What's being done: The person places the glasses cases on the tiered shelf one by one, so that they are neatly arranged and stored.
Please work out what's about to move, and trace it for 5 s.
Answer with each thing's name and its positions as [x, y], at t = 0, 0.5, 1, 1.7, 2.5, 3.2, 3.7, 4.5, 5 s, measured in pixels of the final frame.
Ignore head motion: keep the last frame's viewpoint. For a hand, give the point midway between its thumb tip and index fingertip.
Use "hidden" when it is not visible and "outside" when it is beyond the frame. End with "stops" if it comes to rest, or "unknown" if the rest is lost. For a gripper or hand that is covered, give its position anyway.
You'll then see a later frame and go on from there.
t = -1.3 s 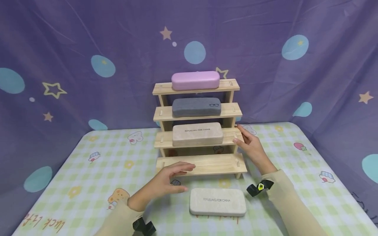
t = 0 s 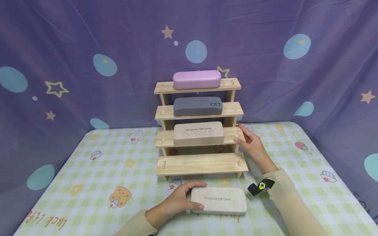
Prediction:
off-white glasses case: [219, 201] [218, 200] [218, 200] [217, 203] [213, 195] [205, 176] [202, 164] stops
left hand: [201, 196] [201, 197] [201, 199] [200, 200] [195, 193] [187, 176] [185, 165] [185, 161] [185, 161]

